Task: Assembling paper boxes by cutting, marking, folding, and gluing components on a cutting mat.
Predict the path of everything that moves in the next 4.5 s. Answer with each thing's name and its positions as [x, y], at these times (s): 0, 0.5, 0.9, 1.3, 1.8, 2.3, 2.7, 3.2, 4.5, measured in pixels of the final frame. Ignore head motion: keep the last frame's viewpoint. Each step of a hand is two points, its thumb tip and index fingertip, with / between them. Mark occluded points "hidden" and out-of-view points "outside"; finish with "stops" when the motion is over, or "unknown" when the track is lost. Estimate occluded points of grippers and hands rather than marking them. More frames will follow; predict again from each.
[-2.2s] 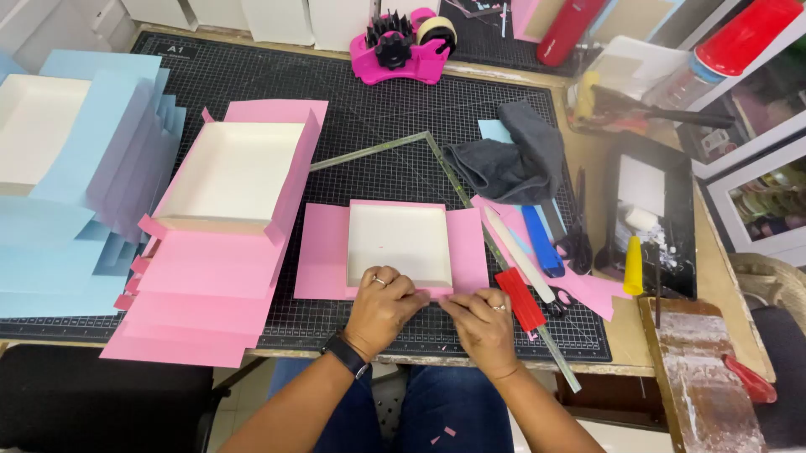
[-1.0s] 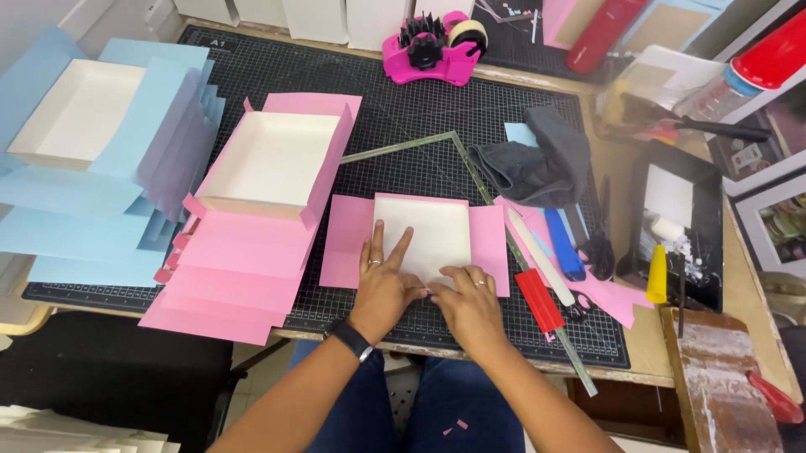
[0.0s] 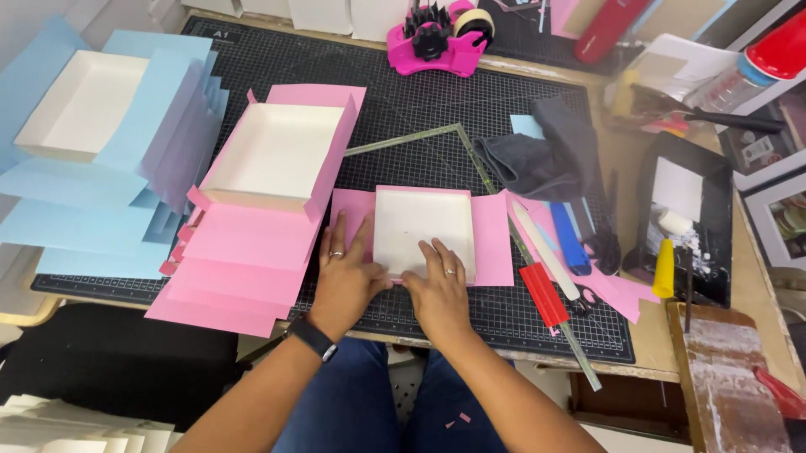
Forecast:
white box with pink paper flaps: [423, 233] [420, 237] [420, 238] [412, 247] [422, 263] [424, 264] [424, 266] [424, 263] [446, 262]
white bone folder: [544, 250] [544, 250] [544, 250] [548, 241] [511, 286] [473, 343] [522, 257] [493, 287] [501, 307]
left hand: [392, 287]/[386, 272] [387, 291]/[378, 278] [386, 297]/[378, 261] [421, 321]/[413, 309] [425, 290]/[432, 269] [425, 293]/[433, 270] [428, 294]/[435, 271] [430, 292]/[439, 271] [450, 252]/[461, 206]
right hand: [401, 285]/[405, 279] [462, 286]/[471, 280] [493, 272]/[491, 248] [544, 249]/[554, 243] [514, 296]/[509, 271] [488, 360]/[472, 332] [529, 268]/[530, 248] [490, 288]/[490, 279] [509, 329]/[507, 300]

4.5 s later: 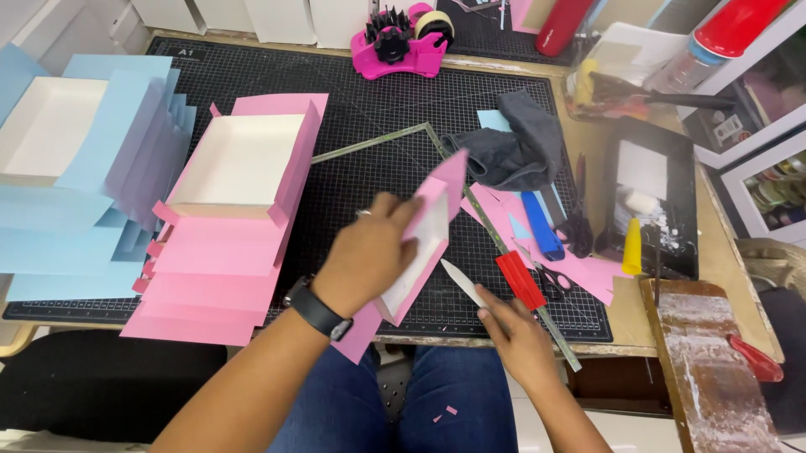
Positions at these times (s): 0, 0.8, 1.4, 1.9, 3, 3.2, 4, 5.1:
white box with pink paper flaps: [411, 252] [446, 228] [451, 225] [448, 226] [451, 221] [452, 219] [453, 220] [461, 222]
white bone folder: [474, 293] [449, 301] [453, 294] [458, 291] [439, 311] [449, 305] [435, 320] [428, 326]
left hand: [413, 241]/[421, 196] [453, 252]/[462, 214] [457, 257]/[465, 216] [455, 258]/[463, 228] [457, 257]/[467, 216] [457, 255]/[468, 216] [457, 255]/[470, 217] [462, 254]/[478, 226]
right hand: [483, 314]/[480, 286] [466, 329]/[455, 304] [465, 320]/[458, 290] [465, 315]/[464, 308] [454, 342]/[448, 310] [462, 325]/[451, 296] [446, 336]/[434, 317] [443, 352]/[426, 321]

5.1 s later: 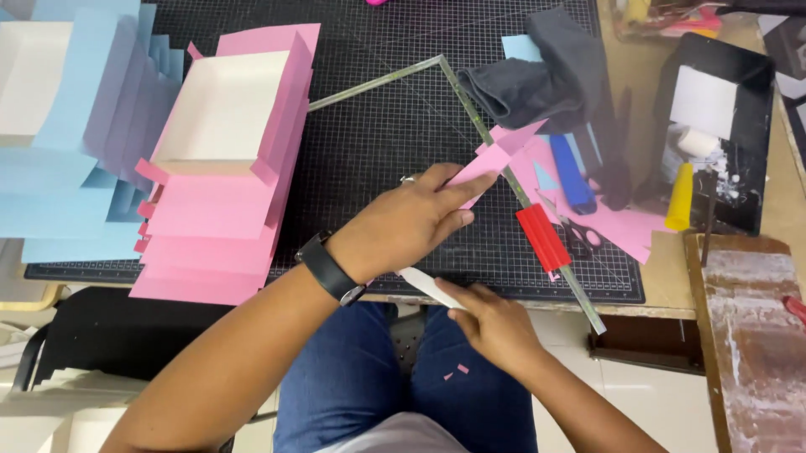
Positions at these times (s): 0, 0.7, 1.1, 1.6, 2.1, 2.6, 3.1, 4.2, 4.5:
white bone folder: [436, 291] [433, 290] [425, 291] [417, 286] [460, 258] [453, 265] [438, 277] [483, 234] [472, 242]
right hand: [453, 315]/[436, 284] [443, 312]/[422, 281] [444, 317]/[422, 285] [438, 309]/[427, 277] [477, 281]/[469, 250] [470, 294]/[465, 285] [457, 305]/[448, 297] [485, 245]/[481, 231] [463, 270]/[465, 243]

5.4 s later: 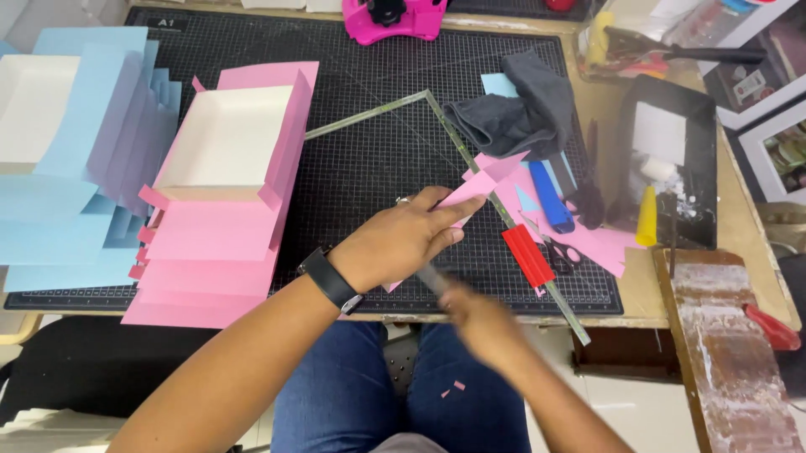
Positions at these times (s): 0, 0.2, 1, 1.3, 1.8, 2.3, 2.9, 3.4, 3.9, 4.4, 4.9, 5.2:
white box with pink paper flaps: [461, 195] [462, 191] [460, 193] [400, 219] [395, 225] [394, 228] [387, 242] [399, 241] [399, 241] [398, 240] [398, 237] [394, 255]
white bone folder: [436, 282] [406, 304] [411, 300] [487, 269] [455, 268] [474, 221] [444, 224] [453, 212] [451, 167] [463, 196] [524, 279] [504, 291]
left hand: [460, 232]/[479, 205] [462, 230]/[486, 195] [461, 237]/[484, 196] [376, 184]/[408, 148] [403, 257]/[417, 232] [402, 259]/[414, 233] [434, 276]/[440, 247] [441, 275]/[443, 238] [440, 277]/[442, 238] [425, 272]/[436, 246] [442, 287]/[448, 261] [457, 263]/[462, 231]
right hand: [454, 307]/[442, 303] [418, 330]/[414, 302] [425, 328]/[421, 298] [497, 291]/[490, 255] [480, 280]/[470, 275] [479, 234]/[475, 223] [449, 231]/[443, 224] [451, 212]/[447, 206] [460, 171]/[448, 164] [474, 206]/[465, 200] [533, 301]/[525, 273] [506, 283]/[502, 265]

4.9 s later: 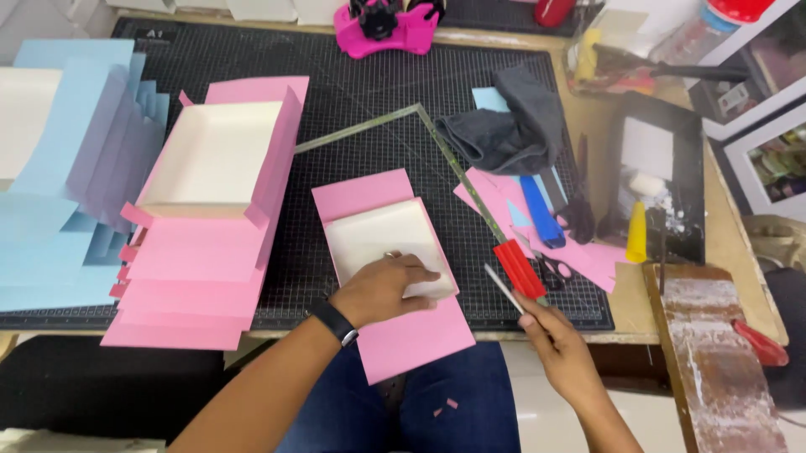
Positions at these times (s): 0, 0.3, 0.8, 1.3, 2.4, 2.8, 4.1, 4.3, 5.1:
white box with pink paper flaps: [389, 255] [385, 272] [385, 273] [386, 271] [386, 271] [393, 274] [397, 256] [396, 245] [311, 274]
white bone folder: [515, 299] [498, 311] [467, 278] [467, 254] [479, 251] [459, 289] [501, 250] [495, 256] [501, 263]
left hand: [433, 307]/[439, 280] [449, 281]/[453, 248] [438, 271]/[451, 250] [434, 266]/[449, 247] [440, 274]/[452, 251] [443, 264]/[452, 245] [423, 297]/[434, 296] [426, 292]/[442, 269] [356, 344]/[368, 314]
right hand: [525, 322]/[516, 293] [497, 303]/[494, 283] [467, 287]/[466, 269] [476, 269]/[471, 252] [484, 270]/[487, 250] [459, 283]/[458, 268] [511, 268]/[511, 248] [503, 273]/[508, 248] [501, 274]/[509, 247]

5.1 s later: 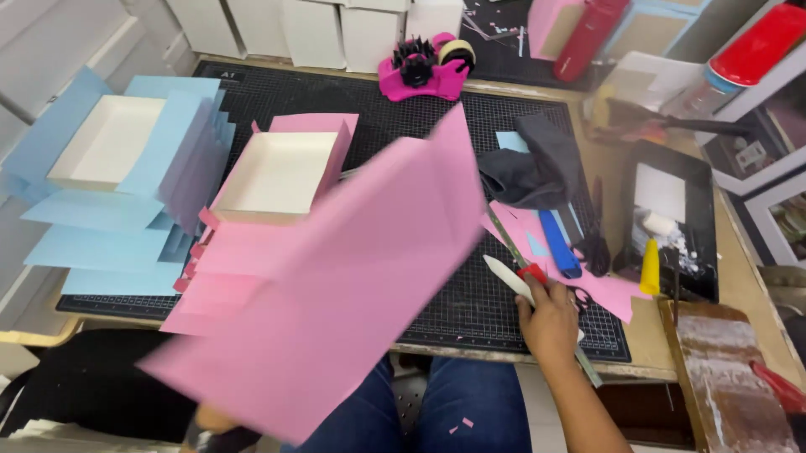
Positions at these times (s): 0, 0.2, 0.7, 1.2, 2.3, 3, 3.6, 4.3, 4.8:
white box with pink paper flaps: [359, 271] [435, 244] [376, 166] [381, 170] stops
white bone folder: [519, 286] [514, 289] [517, 285] [528, 278] [616, 273] [617, 284] stops
white box with pink paper flaps: [277, 176] [277, 176] [277, 176] [270, 180] [415, 302] [409, 305] [458, 267] [443, 355] [438, 354]
small black scissors: [576, 296] [576, 296] [576, 296] [576, 296] [569, 294] [607, 331] [524, 355] [469, 333] [461, 333]
left hand: [396, 329]/[407, 305] [427, 301]/[442, 284] [403, 201]/[419, 175] [321, 189]/[312, 174] [469, 350]/[461, 330] [464, 330]/[477, 320] [500, 300]/[509, 284] [450, 318]/[459, 305] [444, 316]/[451, 309]
right hand: [518, 300]/[527, 274] [522, 298]/[527, 278] [523, 297]/[530, 274] [528, 295]/[530, 273] [574, 311]/[581, 297] [603, 345]/[619, 341] [499, 371]/[516, 369] [449, 358]/[485, 337] [447, 351]/[473, 351]

